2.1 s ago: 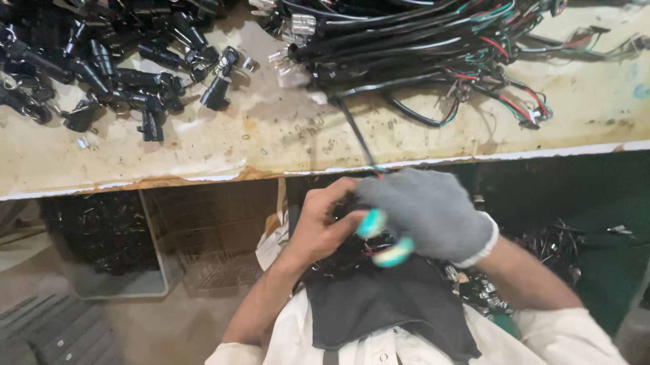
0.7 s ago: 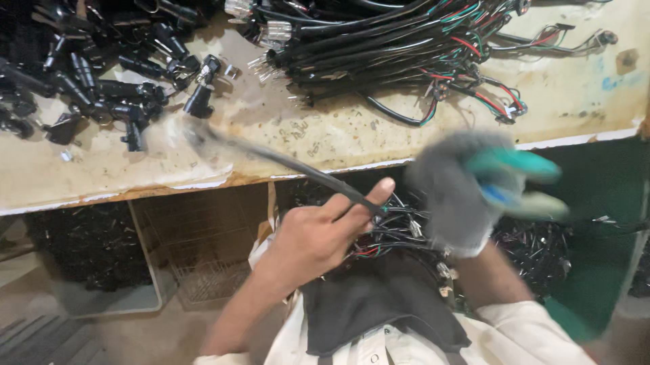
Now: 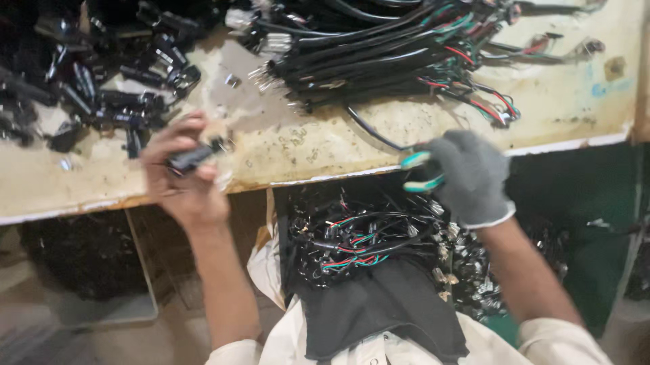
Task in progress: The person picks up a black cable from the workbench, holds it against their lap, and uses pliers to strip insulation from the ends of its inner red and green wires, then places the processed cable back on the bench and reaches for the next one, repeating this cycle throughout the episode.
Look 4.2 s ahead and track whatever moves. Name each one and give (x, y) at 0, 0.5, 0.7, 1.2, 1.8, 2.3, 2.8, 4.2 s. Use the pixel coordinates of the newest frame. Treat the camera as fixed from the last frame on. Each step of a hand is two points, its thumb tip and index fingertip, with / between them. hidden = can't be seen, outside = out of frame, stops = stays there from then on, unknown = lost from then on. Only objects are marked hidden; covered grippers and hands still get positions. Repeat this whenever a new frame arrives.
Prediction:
teal-handled pliers: (420, 171) (434, 133) (400, 227) (507, 175) (393, 105) (418, 133) (393, 138) (373, 189)
black cable with colored wires: (376, 134) (367, 135) (335, 146) (331, 149) (448, 265) (384, 216) (384, 216) hidden
black cable with colored wires: hidden hidden hidden hidden hidden hidden (399, 105) (354, 153)
black ignition key switch: (191, 158) (348, 200) (352, 206) (353, 213) (338, 232) hidden hidden hidden
black ignition key switch: hidden hidden hidden hidden hidden hidden (195, 99) (340, 198)
left hand: (212, 171)/(186, 151) (357, 214)/(369, 186) (364, 215)/(366, 188) (364, 222)/(365, 195) (350, 240)/(362, 200) (181, 82)/(156, 59) (209, 103)/(188, 86) (359, 201)/(353, 177)
right hand: (425, 160)/(424, 143) (410, 145)/(413, 124) (395, 221)/(390, 210) (451, 165)/(437, 185) (383, 95)/(389, 77) (401, 131)/(422, 118) (401, 152)/(410, 139) (375, 195)/(379, 170)

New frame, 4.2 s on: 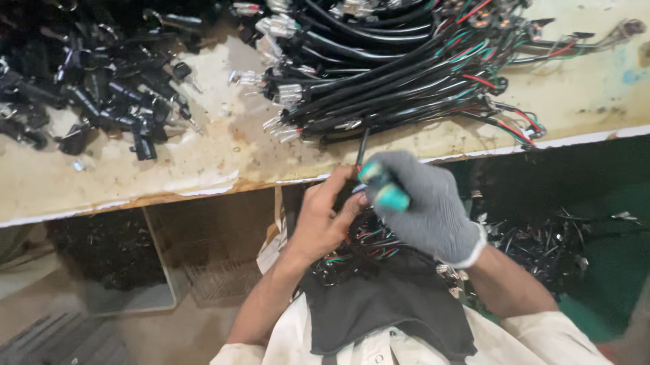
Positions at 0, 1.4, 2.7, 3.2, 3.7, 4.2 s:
teal-handled pliers: (382, 186) (467, 95) (503, 137) (491, 124) (530, 136) (400, 270)
black cable with colored wires: (363, 147) (335, 289) (421, 252) (420, 253) (420, 253) hidden
black cable with colored wires: hidden hidden (474, 104) (462, 96) (480, 101) (406, 145)
black ignition key switch: (348, 195) (314, 211) hidden (352, 244) (352, 244) hidden
black ignition key switch: hidden hidden hidden hidden (189, 122) (366, 216)
left hand: (368, 198)/(362, 173) (314, 234)/(340, 193) (376, 305)/(401, 286) (245, 148)/(243, 129) (182, 132)/(178, 100) (374, 219)/(383, 200)
right hand: (384, 192)/(388, 167) (418, 74)/(414, 38) (506, 137)/(519, 133) (491, 130)/(516, 131) (526, 135)/(538, 125) (396, 232)/(396, 230)

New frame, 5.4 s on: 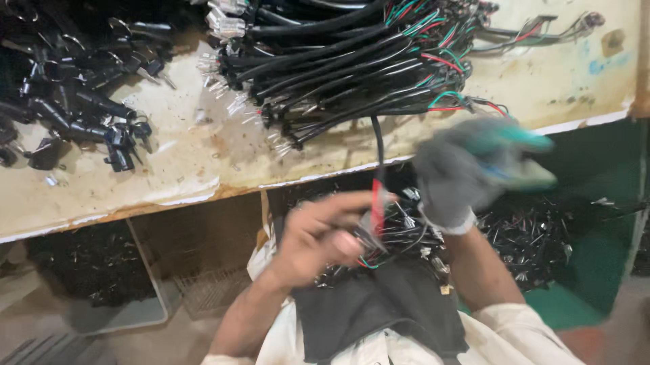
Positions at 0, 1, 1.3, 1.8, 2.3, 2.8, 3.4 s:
teal-handled pliers: (513, 158) (446, 153) (413, 143) (437, 275) (531, 214) (344, 86) (427, 145)
black cable with colored wires: (380, 152) (395, 244) (395, 244) hidden hidden hidden hidden
black cable with colored wires: hidden (390, 130) (378, 123) (335, 169) (331, 169) (438, 247) (400, 270)
black ignition key switch: (120, 154) (132, 149) (140, 156) (338, 220) (351, 235) hidden hidden
left hand: (364, 235)/(390, 197) (148, 154)/(119, 142) (163, 155)/(128, 156) (352, 233)/(355, 202) (369, 247)/(363, 216) (372, 289)/(419, 225) (157, 124)/(129, 99)
right hand: (405, 137)/(405, 149) (446, 141)/(454, 132) (411, 159)/(421, 137) (376, 238)/(371, 230) (470, 200)/(451, 213) (328, 112)/(326, 95) (420, 124)/(433, 120)

